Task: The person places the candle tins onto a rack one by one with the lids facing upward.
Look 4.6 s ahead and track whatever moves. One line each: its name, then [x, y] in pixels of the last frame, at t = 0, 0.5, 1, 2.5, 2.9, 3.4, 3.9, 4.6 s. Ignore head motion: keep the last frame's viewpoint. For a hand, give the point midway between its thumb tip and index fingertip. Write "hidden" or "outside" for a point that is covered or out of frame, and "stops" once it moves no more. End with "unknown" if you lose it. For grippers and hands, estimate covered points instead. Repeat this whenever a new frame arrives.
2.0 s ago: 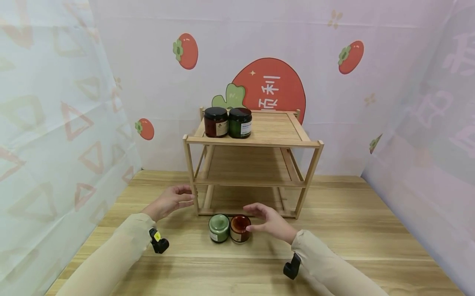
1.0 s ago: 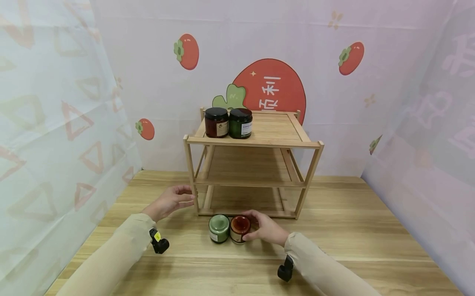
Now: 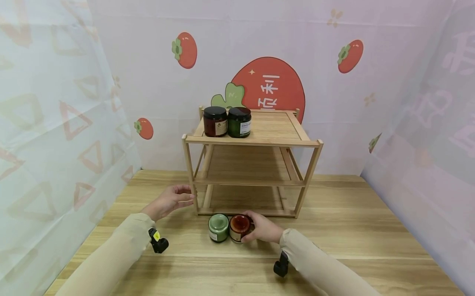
amber candle jar with silver lid: [240, 229] [240, 228] [245, 220] [257, 197] [255, 200] [257, 200] [258, 193] [264, 180]
right hand: [239, 231] [239, 231] [243, 221] [255, 195] [254, 197] [256, 196] [258, 189] [265, 176]

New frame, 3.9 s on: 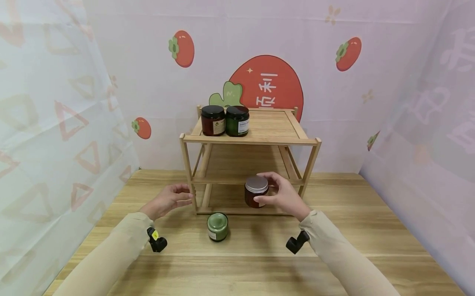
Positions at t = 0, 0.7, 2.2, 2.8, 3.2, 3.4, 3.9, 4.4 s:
amber candle jar with silver lid: [257, 192] [262, 179] [276, 110] [268, 106] [264, 112] [262, 115] [262, 120] [260, 121]
right hand: [256, 188] [263, 175] [277, 103] [269, 99] [265, 106] [264, 109] [262, 114] [262, 116]

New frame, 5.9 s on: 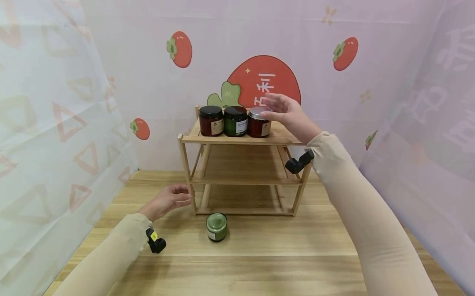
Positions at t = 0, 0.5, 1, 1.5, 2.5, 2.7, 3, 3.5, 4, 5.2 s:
right hand: [263, 103] [263, 94] [259, 108] [246, 137] [221, 202] [219, 208] [217, 215] [218, 221] [216, 226] [215, 231]

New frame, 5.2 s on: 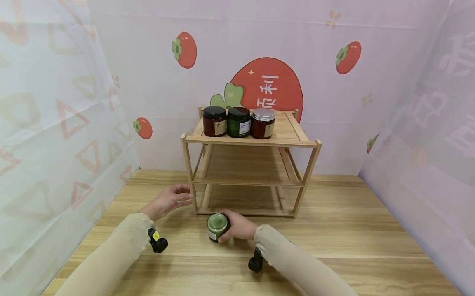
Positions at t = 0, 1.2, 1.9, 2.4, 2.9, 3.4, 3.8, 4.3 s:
green candle jar with black lid: [218, 228] [233, 195] [238, 197] [244, 190] [262, 169] [281, 137] [295, 107] [297, 86]
right hand: [216, 230] [230, 196] [237, 192] [243, 186] [262, 164] [284, 131] [298, 99] [300, 78]

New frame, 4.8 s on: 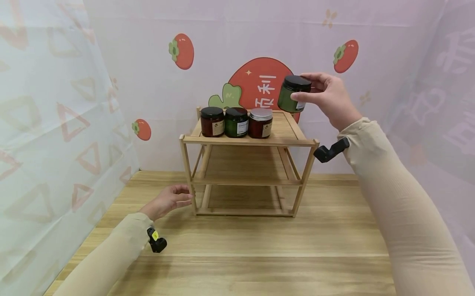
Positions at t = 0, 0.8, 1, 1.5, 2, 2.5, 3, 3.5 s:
green candle jar with black lid: [294, 94] [293, 107] [291, 112] [287, 121] [284, 123] stops
right hand: [297, 86] [296, 101] [294, 106] [288, 115] [285, 118] stops

